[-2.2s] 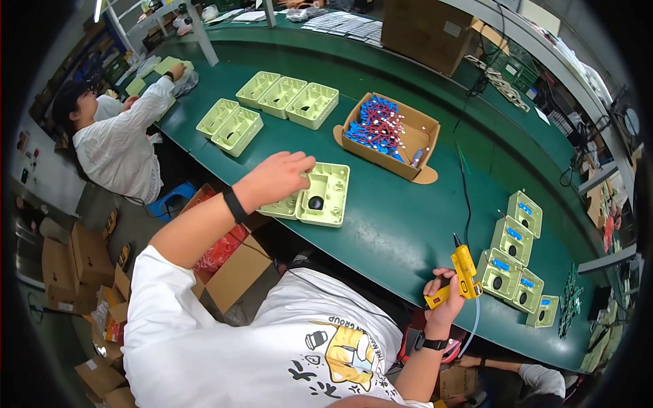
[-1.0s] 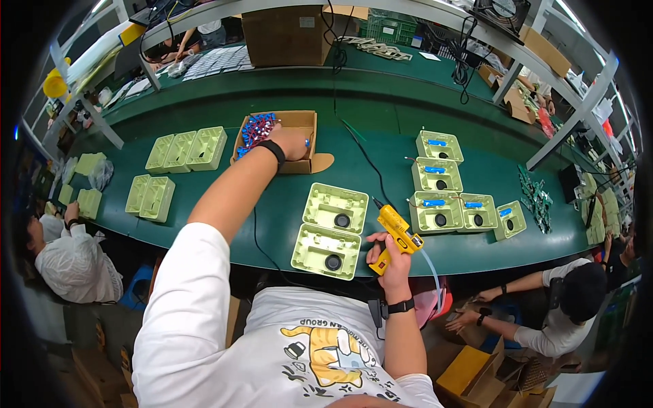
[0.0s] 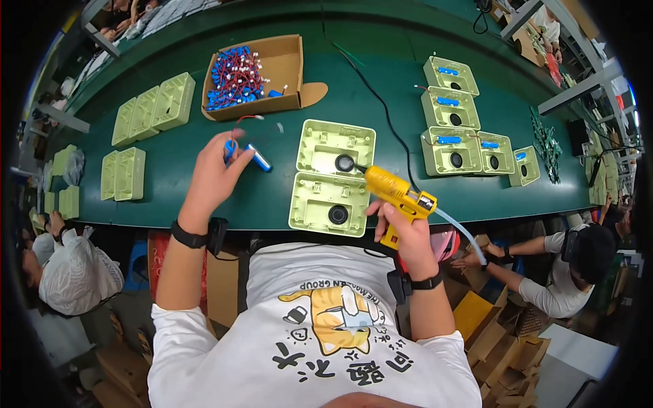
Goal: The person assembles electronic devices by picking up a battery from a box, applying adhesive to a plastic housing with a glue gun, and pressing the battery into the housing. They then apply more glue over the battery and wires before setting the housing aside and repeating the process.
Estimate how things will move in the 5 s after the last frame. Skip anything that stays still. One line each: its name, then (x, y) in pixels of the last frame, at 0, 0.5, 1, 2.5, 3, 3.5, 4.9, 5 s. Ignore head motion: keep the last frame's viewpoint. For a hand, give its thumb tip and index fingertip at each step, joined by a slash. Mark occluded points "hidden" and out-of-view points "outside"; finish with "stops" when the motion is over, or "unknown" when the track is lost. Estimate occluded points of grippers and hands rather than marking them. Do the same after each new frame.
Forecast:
yellow hot glue gun: (398, 194) (350, 197) (361, 202) (384, 227) (375, 230) (374, 226) (392, 211) (392, 213)
light green plastic housing: (330, 205) (330, 205) (330, 205) (341, 212) stops
blue battery with wire lead: (231, 150) (277, 215) (282, 217) (328, 203) (328, 204) (328, 205) (339, 198) (341, 198)
left hand: (243, 153)/(235, 157) (289, 215)/(287, 215) (290, 210)/(287, 206) (338, 213)/(330, 205) (336, 211)/(330, 203) stops
right hand: (392, 202)/(381, 193) (340, 213)/(341, 206) (350, 217)/(348, 217) (375, 244)/(378, 237) (385, 244)/(390, 233) (386, 238)/(393, 228) (386, 223)/(390, 218) (386, 224)/(390, 219)

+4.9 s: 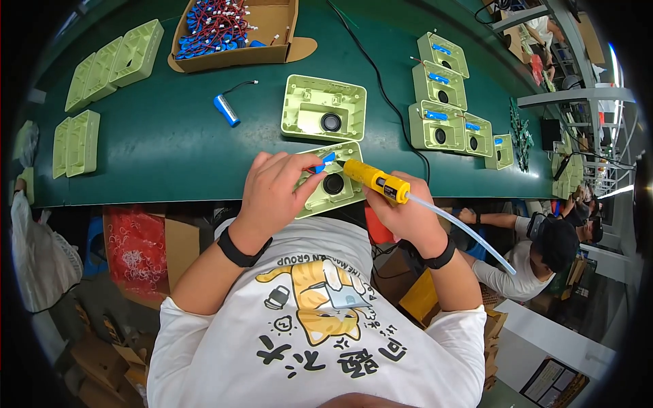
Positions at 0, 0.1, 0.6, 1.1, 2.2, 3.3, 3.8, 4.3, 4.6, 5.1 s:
yellow hot glue gun: (375, 181) (375, 182) (375, 186) (370, 186) (372, 192) (381, 189) (338, 194) (342, 194) (349, 194) (354, 192)
left hand: (320, 176)/(314, 164) (321, 177)/(316, 165) (311, 178)/(307, 167) (302, 184)/(306, 163) (299, 218)/(309, 169) (301, 218)/(300, 174) (295, 217)/(288, 181) stops
right hand: (369, 192)/(372, 188) (369, 193)/(373, 189) (369, 200)/(373, 195) (364, 201)/(366, 197) (357, 202)/(359, 193) (368, 200)/(364, 195) (332, 211)/(333, 207) (335, 210)/(337, 210) (337, 211)/(338, 209) (342, 209)/(342, 208)

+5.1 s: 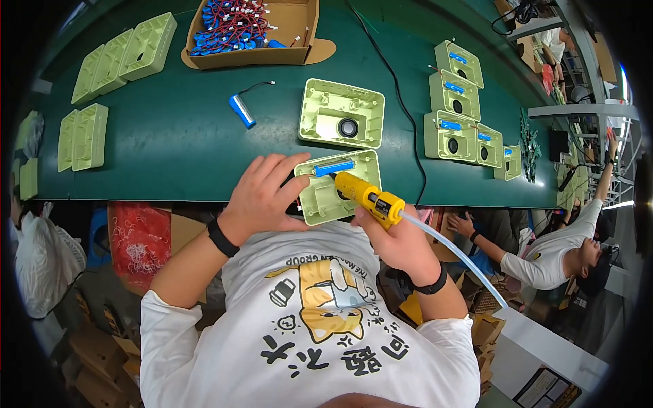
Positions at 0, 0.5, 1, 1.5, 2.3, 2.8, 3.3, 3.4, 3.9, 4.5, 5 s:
yellow hot glue gun: (368, 198) (423, 220) (443, 239) (442, 221) (345, 161) (360, 162) (376, 163) (387, 167) (377, 179) (375, 177) (368, 183)
light green plastic housing: (339, 187) (368, 189) (429, 127) (472, 146) stops
light green plastic housing: (342, 114) (342, 114) (342, 114) (348, 119) (324, 173) stops
blue battery with wire lead: (334, 167) (372, 170) (429, 114) (473, 136) stops
blue battery with wire lead: (242, 111) (242, 111) (242, 111) (242, 111) (242, 111) (242, 111) (242, 111) (242, 111) (241, 111) (265, 138) (316, 154)
left hand: (309, 219)/(301, 181) (327, 220)/(331, 186) (411, 147)/(419, 115) (321, 144)/(349, 90) (301, 201)/(296, 137) (302, 200)/(299, 138) (305, 194)/(297, 135) (297, 183)/(278, 129) (249, 108)/(237, 100) (263, 134)/(256, 124) (319, 157)/(312, 146)
right hand: (356, 215)/(356, 213) (420, 242)/(400, 245) (439, 256)/(422, 257) (433, 232)/(418, 233) (336, 181)/(328, 175) (352, 175)/(340, 174) (365, 175)/(352, 178) (378, 175)/(366, 174) (367, 192)/(364, 188) (368, 194)/(367, 196) (363, 196)/(365, 195)

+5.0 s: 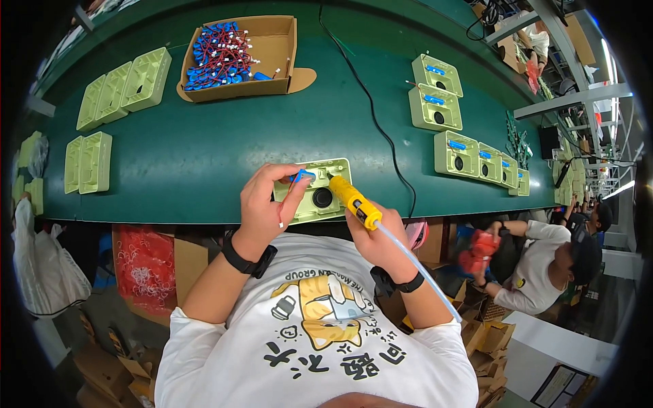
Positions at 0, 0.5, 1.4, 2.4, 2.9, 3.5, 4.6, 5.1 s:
yellow hot glue gun: (354, 202) (365, 203) (364, 206) (364, 203) (367, 211) (340, 211) (347, 208) (340, 204)
light green plastic housing: (313, 191) (316, 193) (316, 193) (314, 191) (318, 197) (330, 200) stops
blue battery with wire lead: (300, 177) (311, 175) (315, 176) (315, 176) (315, 181) (323, 183) stops
left hand: (306, 181)/(297, 171) (307, 186)/(301, 182) (306, 192)/(304, 181) (297, 216)/(299, 183) (290, 231)/(299, 192) (295, 230)/(298, 200) stops
right hand: (350, 215)/(353, 213) (356, 216)/(355, 215) (354, 216)/(351, 207) (352, 215)/(350, 206) (354, 223)/(352, 215) (334, 226)/(336, 223) (337, 223)/(336, 218) (334, 220)/(337, 215)

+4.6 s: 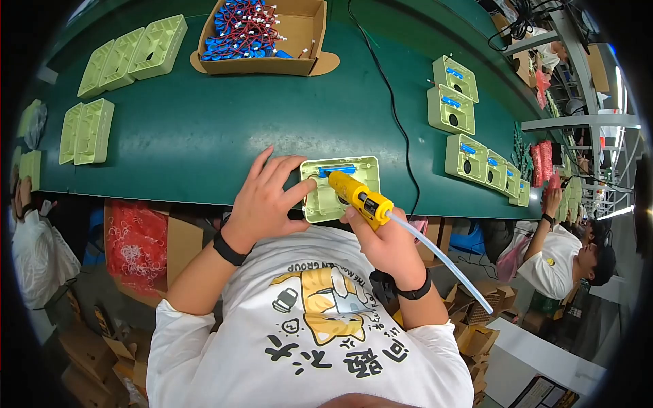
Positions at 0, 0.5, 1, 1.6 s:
yellow hot glue gun: (359, 198) (353, 194) (354, 197) (433, 237)
light green plastic housing: (340, 189) (340, 188) (340, 188) (416, 102)
blue battery with wire lead: (337, 170) (336, 170) (338, 170) (415, 90)
left hand: (302, 218)/(310, 185) (301, 217)/(309, 185) (310, 217)/(314, 171) (397, 115)/(404, 73)
right hand: (348, 213)/(346, 207) (346, 209)/(348, 204) (347, 217)/(340, 208) (427, 252)/(408, 252)

